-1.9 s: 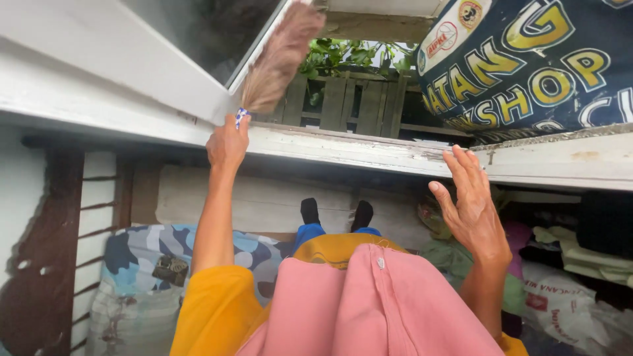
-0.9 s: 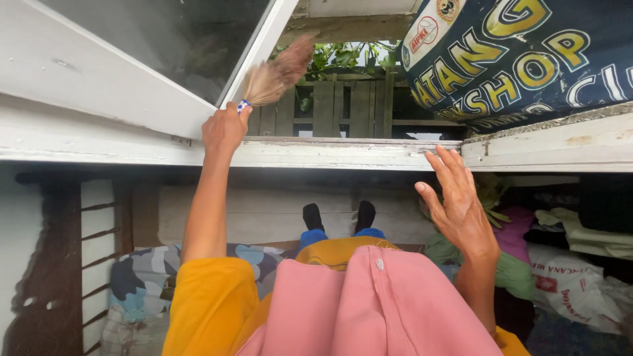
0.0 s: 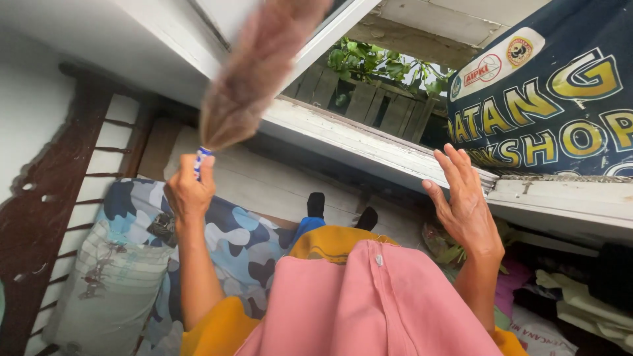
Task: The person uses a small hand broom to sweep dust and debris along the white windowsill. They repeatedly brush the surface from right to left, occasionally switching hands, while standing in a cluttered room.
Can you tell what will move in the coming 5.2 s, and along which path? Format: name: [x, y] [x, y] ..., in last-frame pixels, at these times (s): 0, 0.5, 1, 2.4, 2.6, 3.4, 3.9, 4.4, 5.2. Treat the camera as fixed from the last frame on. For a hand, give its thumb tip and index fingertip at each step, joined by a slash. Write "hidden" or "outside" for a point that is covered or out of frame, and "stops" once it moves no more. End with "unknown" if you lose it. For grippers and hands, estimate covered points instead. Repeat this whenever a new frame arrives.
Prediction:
brown feather duster with blue-white handle: [252, 74] [289, 120] [374, 153] [443, 170] [486, 125] [497, 149] [455, 163] [461, 141] [414, 121]
left hand: [210, 158]/[198, 164] [260, 180]/[248, 187] [320, 198]/[308, 202] [381, 177]/[363, 174] [413, 158]/[399, 163] [413, 188]/[399, 194] [399, 190]/[386, 200] [400, 172]/[380, 171] [349, 150]/[332, 151]
right hand: [423, 182]/[434, 152] [431, 190]/[442, 160] [446, 193]/[459, 163] [491, 255]/[516, 235] [489, 258]/[513, 240] [518, 260]/[541, 240] [526, 263]/[549, 244] [522, 254]/[547, 234] [516, 243]/[541, 222]

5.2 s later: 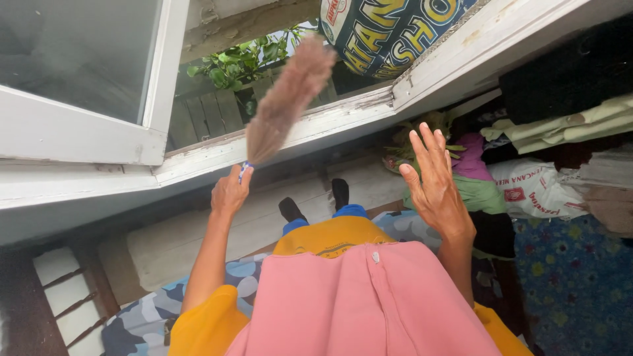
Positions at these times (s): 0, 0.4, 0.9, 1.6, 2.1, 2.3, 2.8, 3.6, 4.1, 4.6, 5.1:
brown feather duster with blue-white handle: [285, 104] [288, 103] [347, 119] [240, 104] [208, 144] [249, 148] [177, 198] [169, 228] [197, 206] [224, 178] [209, 175]
left hand: [250, 170]/[241, 179] [255, 166]/[245, 174] [295, 162]/[282, 168] [234, 175]/[230, 185] [232, 203]/[235, 212] [238, 216]/[241, 224] [217, 257]/[225, 264] [207, 280]/[213, 287] [221, 267]/[227, 274] [209, 249]/[215, 259] [188, 241]/[189, 252]
right hand: [402, 167]/[410, 133] [400, 171]/[408, 138] [404, 178]/[414, 146] [395, 171]/[402, 137] [354, 166]/[353, 131] [341, 166]/[337, 131] [323, 167]/[317, 132] [324, 170]/[315, 135] [319, 179]/[310, 145] [326, 170]/[320, 135] [325, 168]/[325, 133]

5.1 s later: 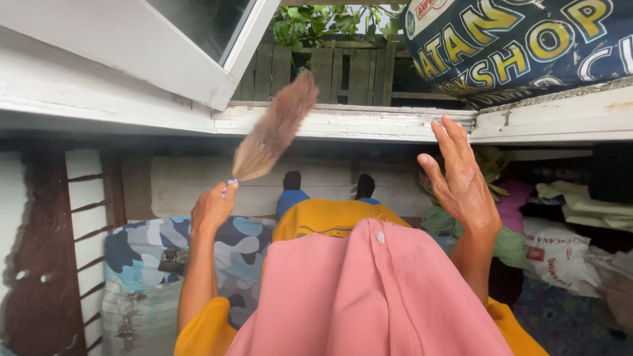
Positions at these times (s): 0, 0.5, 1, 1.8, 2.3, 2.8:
brown feather duster with blue-white handle: [274, 129] [284, 104] [348, 113] [393, 80] [403, 141] [380, 135]
left hand: [234, 184]/[228, 195] [251, 157]/[246, 166] [288, 152]/[276, 156] [330, 123]/[322, 128] [330, 175]/[319, 178] [321, 156]/[307, 158]
right hand: [419, 159]/[432, 125] [414, 180]/[433, 151] [392, 230]/[416, 209] [411, 237]/[439, 220] [418, 234]/[446, 216] [416, 224]/[445, 202]

